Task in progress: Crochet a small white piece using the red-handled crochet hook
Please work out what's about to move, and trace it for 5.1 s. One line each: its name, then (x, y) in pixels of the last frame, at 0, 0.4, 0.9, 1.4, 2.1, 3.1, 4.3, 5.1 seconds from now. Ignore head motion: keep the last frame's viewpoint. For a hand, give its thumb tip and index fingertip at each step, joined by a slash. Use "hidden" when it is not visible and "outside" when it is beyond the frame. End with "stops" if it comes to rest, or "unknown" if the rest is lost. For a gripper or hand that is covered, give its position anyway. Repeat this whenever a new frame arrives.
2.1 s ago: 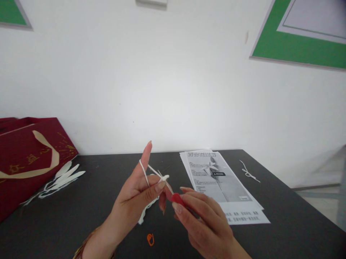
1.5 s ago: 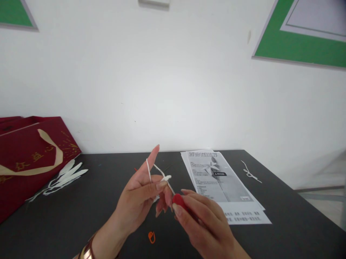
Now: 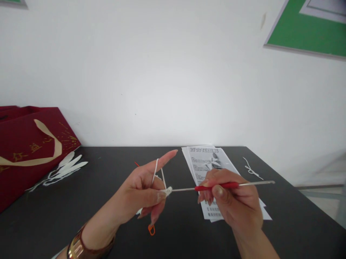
red-handled crochet hook: (216, 186) (211, 175) (194, 172) (191, 173) (194, 171) (191, 190) (189, 195) (196, 185)
small white crochet piece with yarn: (167, 191) (170, 195) (169, 178) (157, 185) (169, 176) (168, 174) (170, 176) (167, 179)
left hand: (168, 192)/(172, 153) (170, 194)/(176, 157) (174, 180)/(172, 149) (173, 178)/(182, 159) (175, 173)/(169, 150) (172, 171)/(157, 148) (174, 173)/(154, 148) (174, 179)/(157, 141)
right hand: (214, 186)/(205, 187) (208, 169)/(204, 176) (196, 165)/(190, 170) (193, 165)/(188, 171) (194, 165)/(188, 170) (185, 189)/(179, 179) (181, 193)/(173, 179) (193, 186)/(189, 182)

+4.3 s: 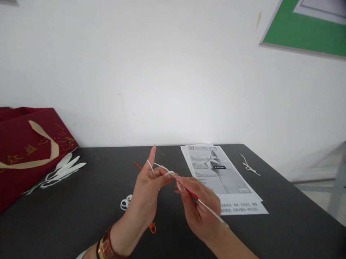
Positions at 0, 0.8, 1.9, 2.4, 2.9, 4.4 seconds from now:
red-handled crochet hook: (189, 192) (196, 182) (209, 179) (213, 185) (212, 182) (201, 172)
small white crochet piece with yarn: (170, 174) (168, 177) (166, 183) (163, 187) (163, 194) (172, 183)
left hand: (175, 171)/(154, 147) (175, 177)/(157, 140) (171, 185)/(164, 143) (167, 193)/(170, 147) (162, 201)/(172, 154) (181, 186)/(173, 147)
right hand: (182, 191)/(174, 177) (193, 183)/(189, 179) (209, 177)/(204, 175) (211, 187)/(206, 185) (212, 184)/(210, 182) (202, 165)/(196, 170)

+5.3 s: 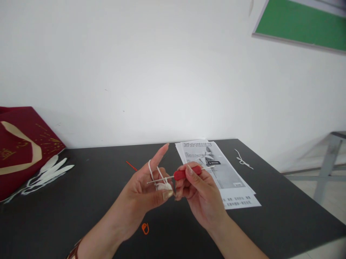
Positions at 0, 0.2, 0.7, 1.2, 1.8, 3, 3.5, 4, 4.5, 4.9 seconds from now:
red-handled crochet hook: (187, 173) (186, 172) (188, 171) (184, 172) (183, 172) (188, 173) (193, 172) (195, 173) (191, 179) (193, 176)
small white crochet piece with yarn: (164, 186) (165, 184) (164, 181) (163, 185) (159, 183) (170, 182) (170, 185) (175, 192) (171, 197) (170, 191)
left hand: (172, 187)/(165, 147) (174, 182)/(164, 147) (171, 177)/(167, 152) (174, 182)/(160, 145) (170, 180)/(148, 140) (176, 180)/(163, 146) (167, 182)/(160, 145) (134, 155)/(140, 148) (157, 154)/(178, 159) (130, 153)/(142, 151)
right hand: (188, 166)/(182, 170) (187, 165)/(181, 170) (189, 164)/(183, 169) (184, 165)/(179, 170) (183, 166)/(177, 171) (174, 179)/(178, 174) (180, 175)/(185, 170) (183, 181)/(188, 175) (176, 192)/(182, 183) (179, 183)/(185, 177)

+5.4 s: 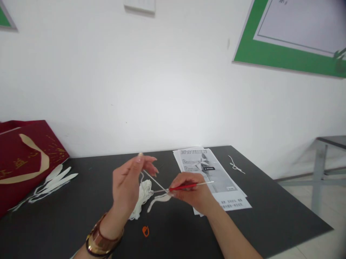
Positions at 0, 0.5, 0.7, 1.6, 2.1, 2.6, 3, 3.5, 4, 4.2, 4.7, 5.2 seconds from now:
red-handled crochet hook: (183, 187) (184, 183) (187, 180) (183, 184) (180, 179) (180, 172) (179, 172) (179, 179) (177, 178) (177, 175) (182, 175) (187, 174)
small white crochet piece with yarn: (163, 197) (167, 200) (168, 192) (166, 185) (160, 183) (158, 183) (160, 180) (161, 177) (160, 179) (159, 184) (161, 193) (162, 197)
left hand: (141, 153)/(154, 157) (156, 166)/(145, 197) (161, 169)/(169, 172) (172, 183)/(172, 166) (168, 179)/(167, 161) (166, 181)/(162, 160) (165, 178)/(160, 159) (166, 176)/(158, 160) (163, 178)/(159, 159) (165, 182)/(164, 165) (168, 194)/(169, 172) (167, 199)/(170, 176)
right hand: (169, 195)/(173, 190) (176, 192)/(180, 185) (176, 187)/(181, 182) (170, 187)/(175, 184) (171, 181)/(173, 180) (177, 170)/(175, 170) (180, 166)/(172, 170) (173, 179)/(170, 177) (174, 179)/(173, 176) (178, 172)/(174, 173) (186, 167)/(182, 174) (189, 168)/(185, 176)

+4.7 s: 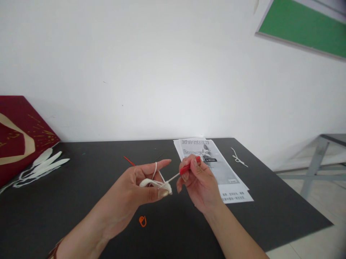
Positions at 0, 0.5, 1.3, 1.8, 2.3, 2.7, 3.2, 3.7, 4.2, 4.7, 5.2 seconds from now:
red-handled crochet hook: (189, 166) (195, 166) (198, 169) (197, 174) (179, 200) (171, 192) (177, 182) (179, 181) (177, 181) (167, 184) (186, 181)
small white crochet piece with yarn: (163, 186) (163, 191) (163, 193) (162, 190) (155, 177) (150, 166) stops
left hand: (171, 188)/(172, 162) (171, 194)/(173, 167) (170, 195)/(173, 171) (170, 193)/(174, 175) (162, 176)/(163, 174) (160, 165)/(151, 149) (157, 162)/(146, 144) (157, 161)/(141, 136) (156, 163)/(145, 140) (158, 160)/(141, 136) (161, 164)/(155, 143)
right hand: (193, 158)/(188, 166) (197, 159)/(192, 168) (199, 164)/(194, 170) (194, 173)/(189, 177) (172, 198)/(166, 199) (167, 191)/(160, 187) (174, 182)/(166, 176) (176, 182)/(168, 176) (179, 185)/(167, 180) (166, 195)/(156, 185) (182, 180)/(173, 176)

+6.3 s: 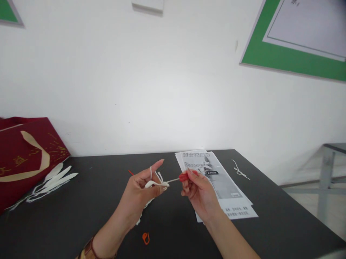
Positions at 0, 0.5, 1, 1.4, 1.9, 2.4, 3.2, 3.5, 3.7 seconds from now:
red-handled crochet hook: (187, 176) (185, 178) (185, 181) (189, 186) (193, 186) (193, 185) (192, 188) (193, 182) (193, 181)
small white crochet piece with yarn: (159, 184) (159, 185) (163, 187) (165, 189) (167, 197) (169, 194) (168, 195) (171, 194) (170, 192)
left hand: (168, 185)/(164, 162) (168, 184)/(162, 161) (172, 186)/(165, 163) (175, 187)/(165, 161) (170, 182)/(174, 178) (174, 183)/(173, 192) (174, 186)/(170, 192) (169, 189)/(168, 191) (165, 184)/(165, 183)
right hand: (188, 169)/(183, 174) (183, 173)/(180, 174) (173, 185)/(175, 181) (171, 189)/(176, 185) (171, 198)/(176, 194) (170, 196)/(177, 191) (170, 196)/(175, 193) (174, 192)/(182, 188) (178, 191)/(184, 187)

